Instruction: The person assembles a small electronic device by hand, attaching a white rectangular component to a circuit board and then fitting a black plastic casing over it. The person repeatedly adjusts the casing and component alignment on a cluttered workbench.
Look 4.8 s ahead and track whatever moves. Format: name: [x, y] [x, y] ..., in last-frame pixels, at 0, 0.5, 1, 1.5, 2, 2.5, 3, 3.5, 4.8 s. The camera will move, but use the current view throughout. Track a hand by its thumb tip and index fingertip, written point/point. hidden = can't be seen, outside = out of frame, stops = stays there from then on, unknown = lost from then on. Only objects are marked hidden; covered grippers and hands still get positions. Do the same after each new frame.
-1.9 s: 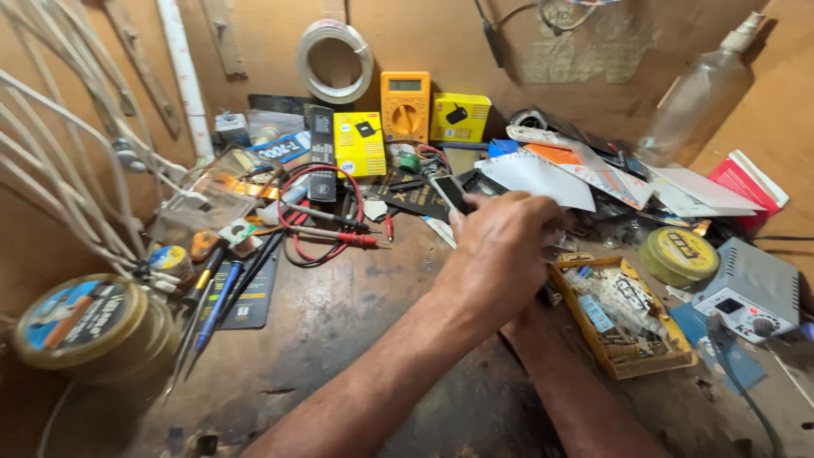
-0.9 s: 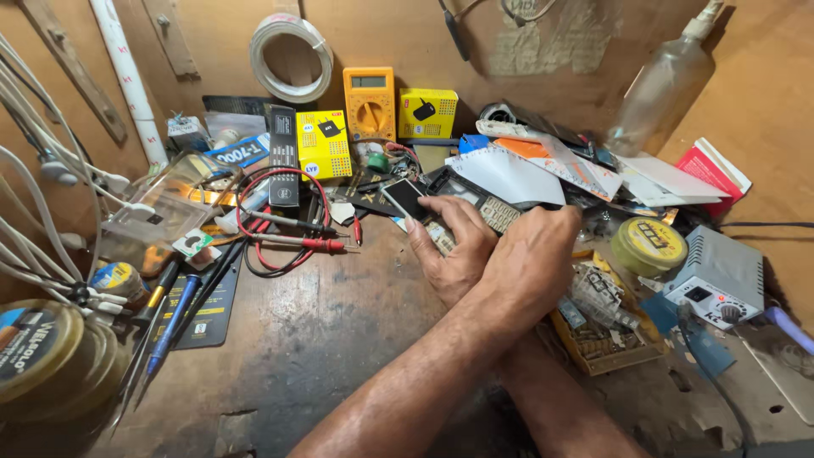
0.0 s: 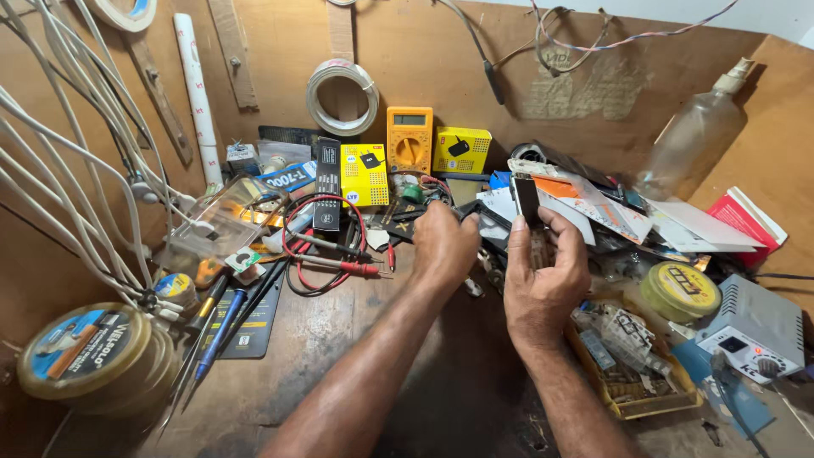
phone circuit board with screen: [530, 219] [536, 216] [472, 232] [448, 261] [437, 262] [437, 262] [459, 253] stops
phone front housing with keypad: [490, 232] [490, 239] [418, 308] [418, 308] [418, 308] [418, 308] [418, 308] [413, 305] [408, 299]
left hand: [473, 217]/[452, 220] [453, 215]/[447, 214] [379, 249]/[381, 260] [414, 242]/[410, 225] [409, 248]/[403, 232] [414, 252]/[404, 233] [363, 239]/[358, 245] [409, 283]/[372, 266] [368, 237]/[390, 238]
right hand: [518, 220]/[544, 211] [524, 219]/[550, 209] [478, 241]/[471, 234] [469, 245]/[443, 247] [455, 253]/[455, 242] [425, 285]/[444, 244] [445, 268]/[470, 244] stops

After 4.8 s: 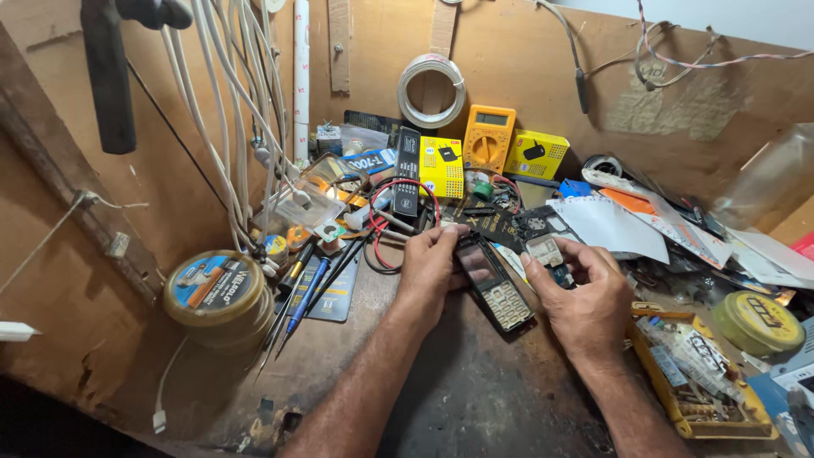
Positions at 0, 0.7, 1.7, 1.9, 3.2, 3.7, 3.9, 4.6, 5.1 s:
phone circuit board with screen: [547, 249] [491, 270] [490, 271] [491, 273] [471, 256] [471, 257] [471, 259] [465, 258] [482, 262]
phone front housing with keypad: [493, 286] [475, 280] [477, 280] [478, 282] [466, 270] [464, 271] [464, 273] [459, 273] [476, 273]
left hand: [450, 226]/[468, 230] [451, 237]/[468, 231] [452, 238]/[471, 230] [451, 238]/[471, 231] [468, 238]/[450, 210] [467, 241]/[451, 213] [468, 242]/[453, 212] [462, 243]/[448, 212] [481, 247]/[480, 230]
right hand: [529, 261]/[558, 242] [483, 288]/[505, 260] [476, 285]/[500, 262] [476, 284]/[500, 264] [510, 269]/[495, 280] [507, 275]/[499, 287] [506, 275]/[499, 287] [502, 275]/[492, 288] [517, 257]/[509, 273]

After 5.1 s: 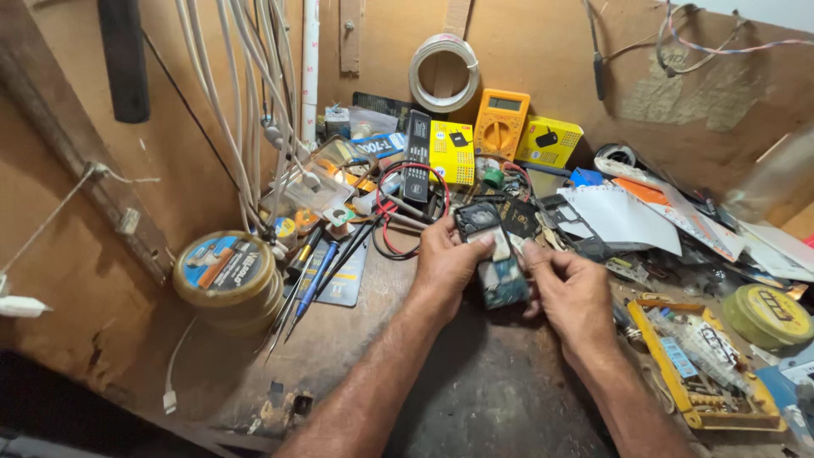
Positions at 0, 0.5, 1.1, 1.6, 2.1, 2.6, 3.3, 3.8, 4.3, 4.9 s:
phone circuit board with screen: [492, 253] [502, 268] [497, 252] [497, 249] [499, 253] [488, 246] [490, 246] [487, 253] [474, 254] [470, 250]
phone front housing with keypad: [488, 263] [497, 276] [493, 262] [492, 258] [492, 261] [485, 261] [483, 262] [481, 262] [473, 265] [465, 258]
black plastic phone back casing: [568, 225] [568, 225] [568, 225] [568, 225] [579, 230] [509, 236] [492, 242] [523, 228] [523, 235] [619, 212]
left hand: [492, 237]/[491, 221] [504, 248]/[506, 240] [499, 240]/[492, 219] [503, 247]/[498, 220] [468, 214]/[495, 219] [457, 217]/[481, 220] [445, 212]/[468, 221] [501, 219]/[499, 221] [496, 245]/[496, 223] [449, 195]/[478, 214]
right hand: [529, 248]/[519, 265] [495, 218]/[489, 221] [515, 237]/[510, 231] [581, 219]/[604, 214] [571, 248]/[597, 234] [503, 250]/[530, 226] [487, 268]/[512, 235] [529, 231]/[531, 237] [570, 246]/[553, 210] [592, 220]/[590, 210]

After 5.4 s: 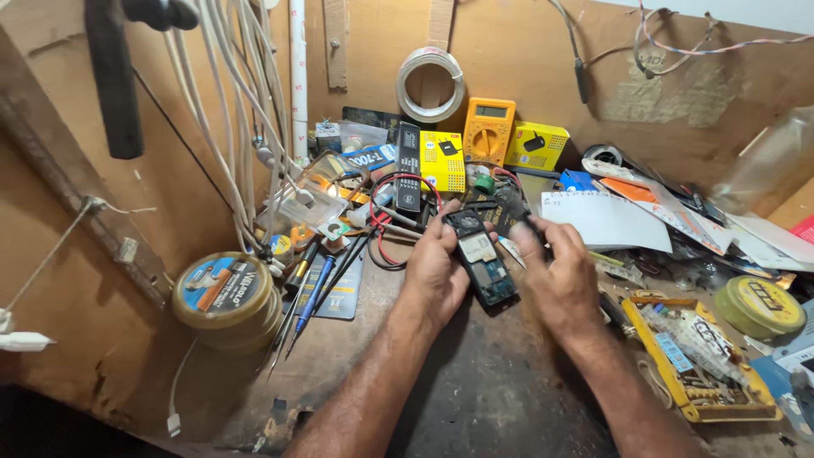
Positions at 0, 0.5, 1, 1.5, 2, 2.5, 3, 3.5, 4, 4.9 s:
phone circuit board with screen: [480, 257] [487, 253] [484, 253] [484, 265] [498, 275] [509, 287] [513, 282] [513, 279] [530, 234] [505, 239]
black plastic phone back casing: [523, 223] [482, 242] [485, 255] [483, 262] [497, 274] [509, 286] [513, 281] [513, 277] [528, 234] [505, 238]
left hand: [449, 226]/[459, 205] [446, 224]/[459, 203] [442, 212]/[465, 202] [456, 215]/[465, 207] [487, 226]/[488, 224] [499, 239]/[499, 237] [501, 241]/[500, 238] [502, 238]/[500, 233] [496, 243]/[494, 234] [476, 240]/[456, 214]
right hand: [517, 228]/[531, 216] [468, 256]/[496, 236] [481, 244]/[509, 228] [511, 232]/[494, 245] [507, 236]/[497, 240] [508, 229]/[507, 239] [522, 226]/[517, 240] [522, 224]/[518, 229] [573, 210]/[577, 209] [529, 236]/[532, 218]

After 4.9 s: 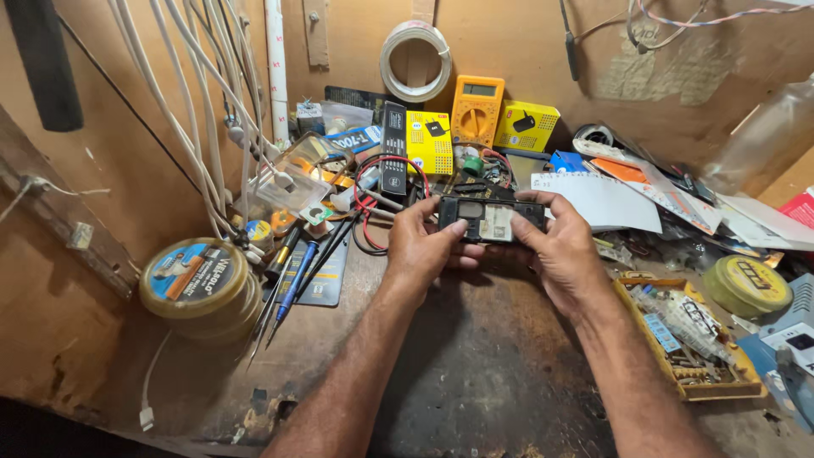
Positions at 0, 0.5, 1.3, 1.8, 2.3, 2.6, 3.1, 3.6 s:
left hand: [461, 223]/[441, 197] [456, 213]/[461, 208] [453, 208]/[463, 209] [487, 242]/[486, 231] [482, 248]/[481, 216] [483, 255]/[475, 215] [515, 256]/[457, 179] [514, 257]/[465, 196]
right hand: [515, 218]/[518, 200] [502, 230]/[502, 211] [513, 215]/[514, 201] [521, 198]/[528, 187] [489, 230]/[505, 198] [487, 234]/[501, 203] [526, 224]/[544, 198] [757, 180]/[647, 185]

